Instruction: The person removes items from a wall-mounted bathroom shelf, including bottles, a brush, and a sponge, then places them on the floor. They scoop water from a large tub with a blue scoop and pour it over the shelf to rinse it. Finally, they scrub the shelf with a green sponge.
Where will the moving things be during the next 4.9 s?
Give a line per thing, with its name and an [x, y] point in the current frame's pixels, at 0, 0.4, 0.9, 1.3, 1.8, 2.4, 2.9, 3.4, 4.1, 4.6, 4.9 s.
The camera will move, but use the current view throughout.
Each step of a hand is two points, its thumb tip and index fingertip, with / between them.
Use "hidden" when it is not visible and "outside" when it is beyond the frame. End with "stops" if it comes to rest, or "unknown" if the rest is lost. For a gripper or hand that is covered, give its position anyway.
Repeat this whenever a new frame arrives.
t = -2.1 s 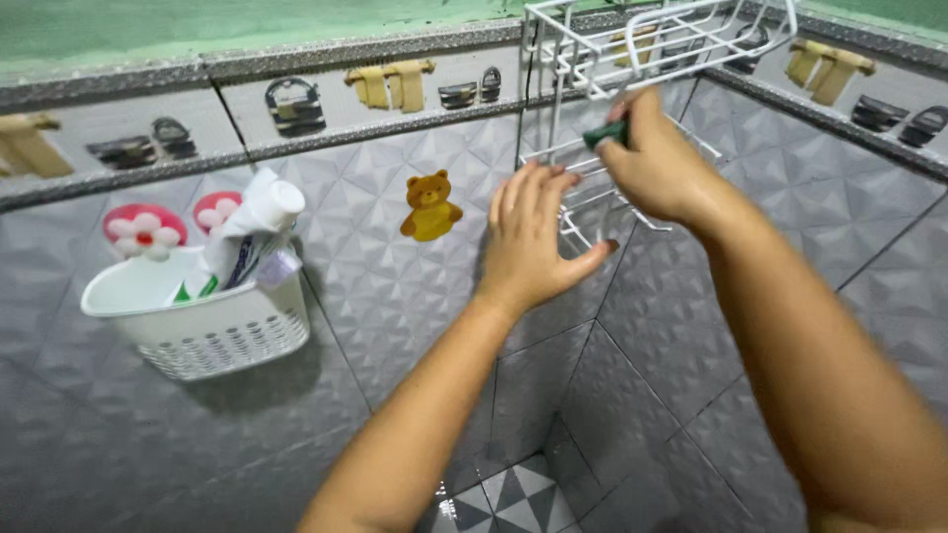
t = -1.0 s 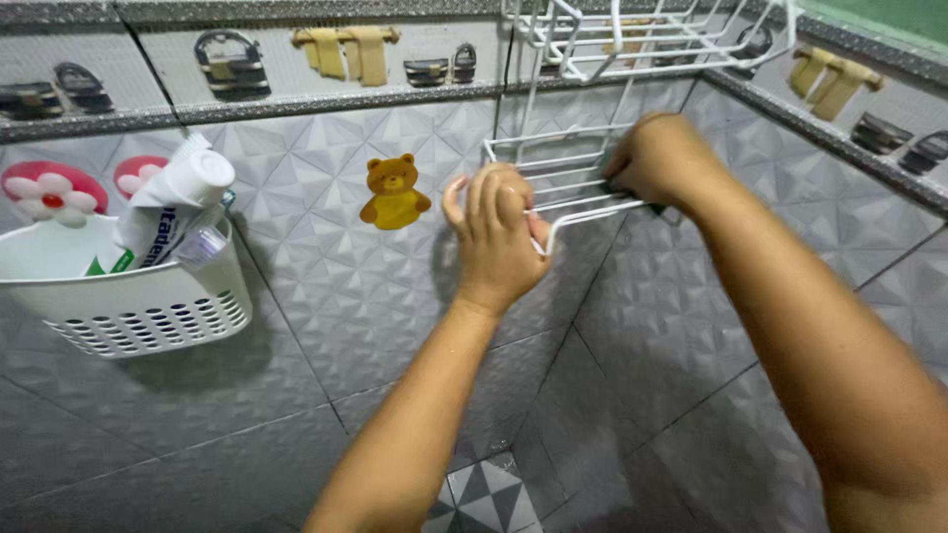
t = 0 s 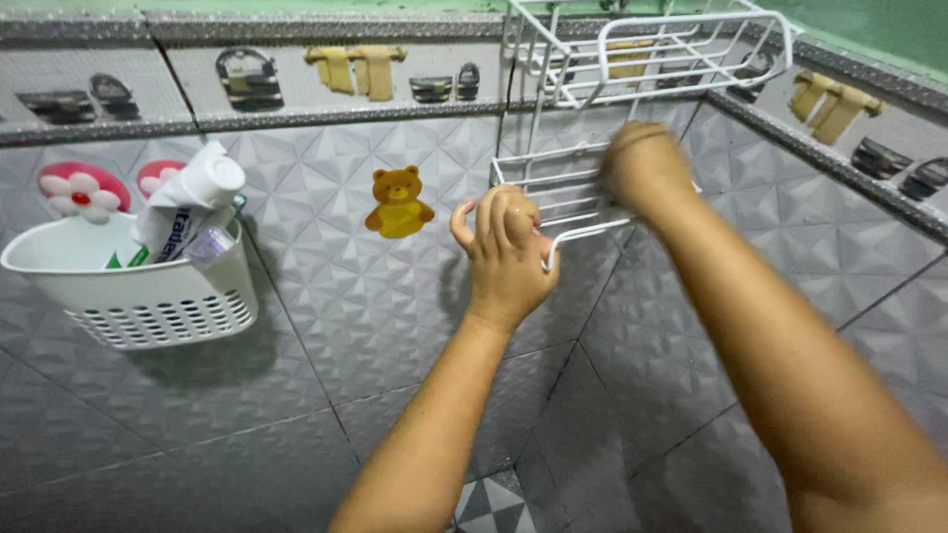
green sponge: [621, 190] [627, 190] [636, 235] [569, 217] [581, 239] [623, 229] [609, 236] [605, 232] [584, 243] [626, 235] [617, 194]
left hand: [548, 237]/[529, 215] [548, 237]/[535, 212] [553, 231]/[553, 209] [549, 230]/[553, 212] [549, 231]/[552, 211] [552, 238]/[553, 211] [553, 236]/[554, 210] [557, 235]/[558, 213] [550, 234]/[553, 210] stops
right hand: [603, 170]/[616, 170] [626, 177]/[619, 174] [647, 244]/[650, 230] [581, 257]/[574, 228] [601, 248]/[597, 214] [635, 232]/[634, 196] [617, 242]/[614, 205] [611, 245]/[605, 211] [608, 238]/[595, 206] [640, 241]/[648, 226] [583, 227]/[604, 186]

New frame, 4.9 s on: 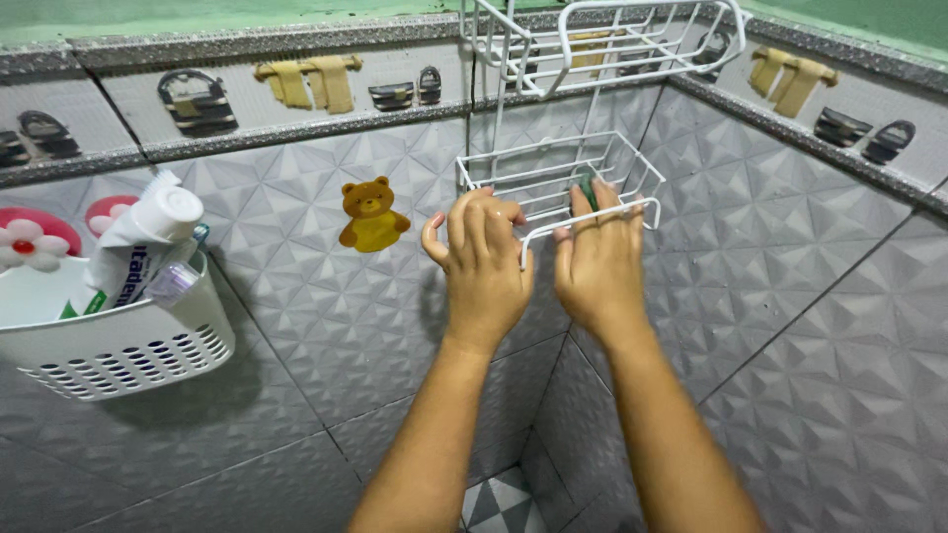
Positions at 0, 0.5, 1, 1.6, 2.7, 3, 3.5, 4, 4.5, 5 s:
green sponge: [587, 192] [581, 181] hidden hidden hidden hidden hidden hidden hidden [530, 218]
right hand: [555, 229]/[574, 185] [551, 207]/[558, 182] [523, 213]/[517, 191] [539, 209]/[538, 191] [529, 217]/[531, 188] [550, 187]/[582, 161] [546, 198]/[557, 173] [517, 217]/[517, 192] [520, 231]/[511, 208] [559, 233]/[534, 210]

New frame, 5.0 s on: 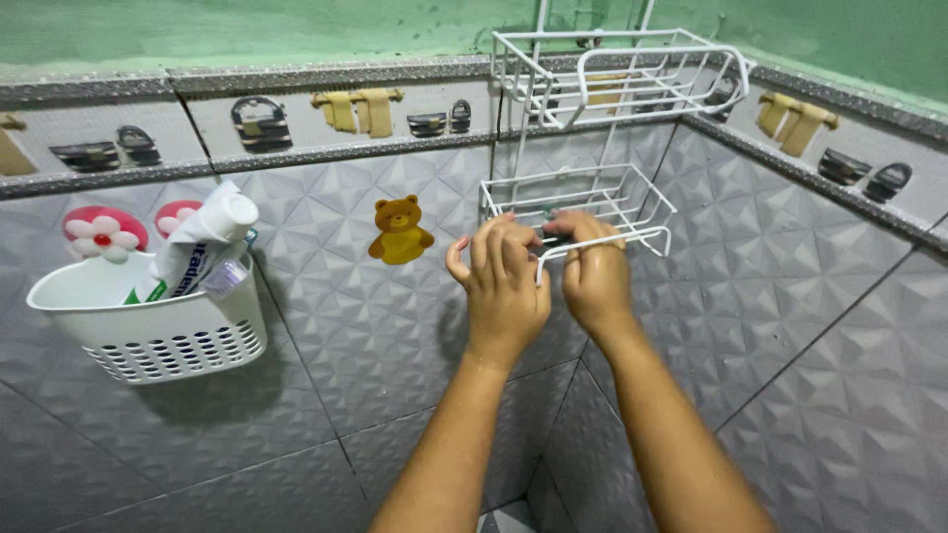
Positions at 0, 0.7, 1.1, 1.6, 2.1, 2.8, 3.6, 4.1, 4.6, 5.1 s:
green sponge: [550, 234] [587, 302] [484, 273] [495, 247] [508, 233] [506, 238] [501, 237] [470, 249] [488, 240] [487, 241]
left hand: [535, 265]/[531, 242] [584, 338]/[556, 278] [479, 279]/[471, 256] [497, 252]/[492, 249] [518, 257]/[512, 236] [499, 228]/[501, 227] [497, 231]/[494, 219] [467, 248]/[463, 234] [488, 213]/[486, 218] [487, 227]/[491, 220]
right hand: [577, 249]/[554, 227] [603, 305]/[607, 290] [629, 251]/[621, 236] [560, 230]/[568, 249] [553, 233]/[563, 254] [541, 236]/[554, 262] [558, 243]/[571, 252] [595, 236]/[630, 257] [606, 228]/[633, 253] [608, 229]/[631, 253]

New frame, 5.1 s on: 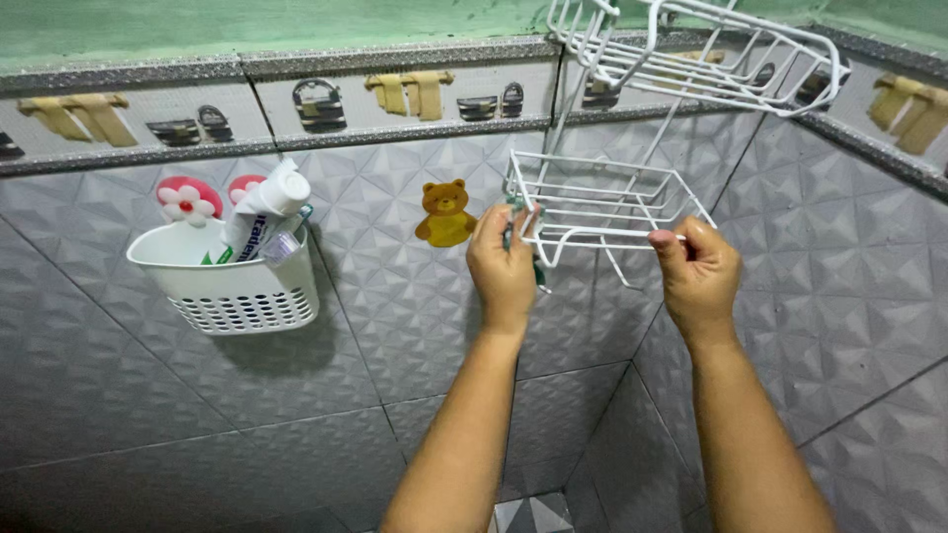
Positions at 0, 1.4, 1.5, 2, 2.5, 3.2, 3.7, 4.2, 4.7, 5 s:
green sponge: [523, 234] [544, 309] [571, 328] [652, 298] [585, 216] [597, 206] [607, 203] [618, 206] [616, 219] [607, 202]
white two-tier wire shelf: [649, 138] [671, 137] [671, 137] [671, 137] [667, 133] [641, 126] [638, 126] [650, 122] [657, 123] [659, 124]
left hand: [524, 220]/[530, 214] [554, 322]/[543, 315] [577, 333]/[570, 326] [590, 319]/[573, 294] [617, 263]/[549, 196] [604, 254]/[576, 245] [609, 253]/[590, 234] [612, 251]/[595, 226] [619, 243]/[599, 225] [618, 242]/[597, 230]
right hand: [655, 232]/[680, 260] [676, 301]/[700, 295] [611, 355]/[636, 343] [667, 318]/[677, 311] [611, 262]/[598, 219] [616, 223]/[608, 201] [614, 208]/[622, 192] [629, 191]/[637, 180] [632, 195]/[647, 172] [608, 224]/[601, 202]

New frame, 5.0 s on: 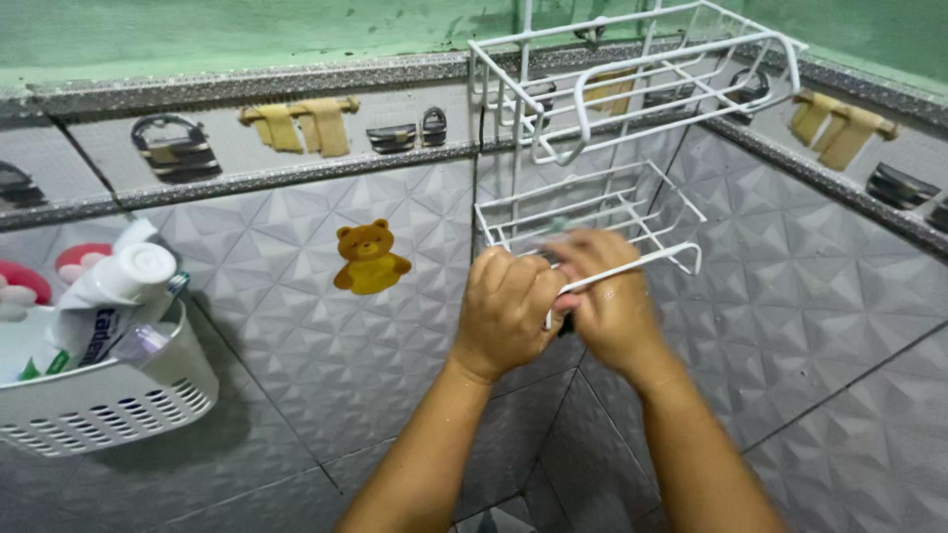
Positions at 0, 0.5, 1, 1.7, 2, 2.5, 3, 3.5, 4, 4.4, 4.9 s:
green sponge: [560, 244] outside outside outside outside outside outside outside outside outside [771, 354]
white two-tier wire shelf: [612, 160] [613, 159] [628, 146] stops
left hand: [581, 297]/[555, 283] [576, 294]/[567, 278] [543, 332]/[541, 304] outside outside outside outside outside outside outside [700, 394]/[667, 342]
right hand: [565, 271]/[553, 244] [608, 315]/[603, 289] [614, 353]/[601, 357] outside outside outside outside outside outside outside [780, 360]/[805, 350]

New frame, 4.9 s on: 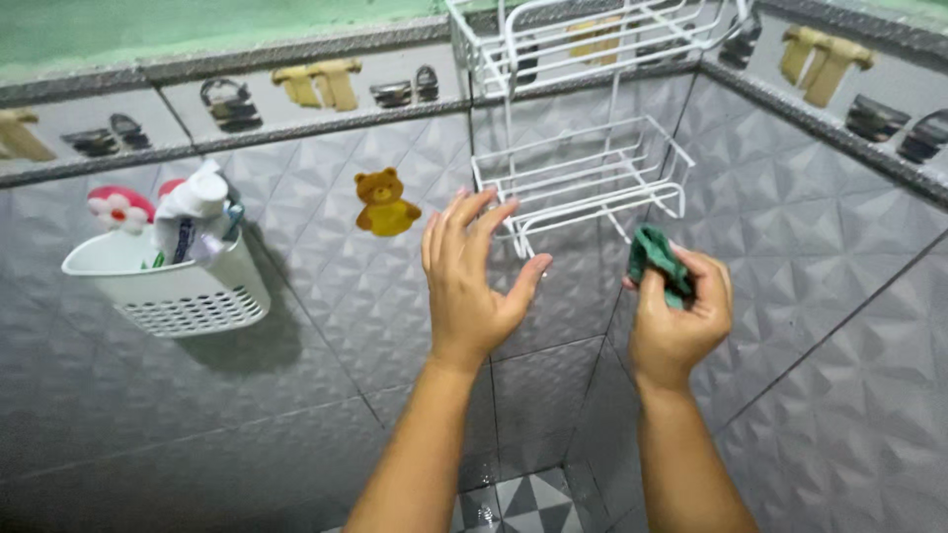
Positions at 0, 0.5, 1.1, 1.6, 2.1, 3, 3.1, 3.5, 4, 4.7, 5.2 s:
green sponge: [656, 264] [589, 221] [584, 217] [543, 232] [560, 219] [560, 230] [597, 216] [563, 228] [569, 223] [592, 228] [550, 221]
white two-tier wire shelf: [590, 107] [601, 123] [608, 125] [612, 128] [609, 123] [607, 122] stops
left hand: [544, 259]/[511, 214] [522, 229]/[530, 199] [519, 224]/[525, 198] [518, 223]/[527, 198] [519, 219]/[526, 198] [518, 226]/[528, 200] [516, 227]/[529, 204] [514, 226]/[531, 202] [511, 228]/[527, 202] [511, 227]/[524, 206] [508, 228]/[519, 200]
right hand: [652, 262]/[665, 250] [594, 217]/[602, 206] [583, 222]/[589, 202] [565, 233]/[564, 203] [571, 231]/[568, 195] [568, 239]/[562, 204] [599, 225]/[595, 188] [570, 236]/[564, 200] [577, 234]/[571, 197] [599, 227]/[595, 196] [560, 232]/[545, 199]

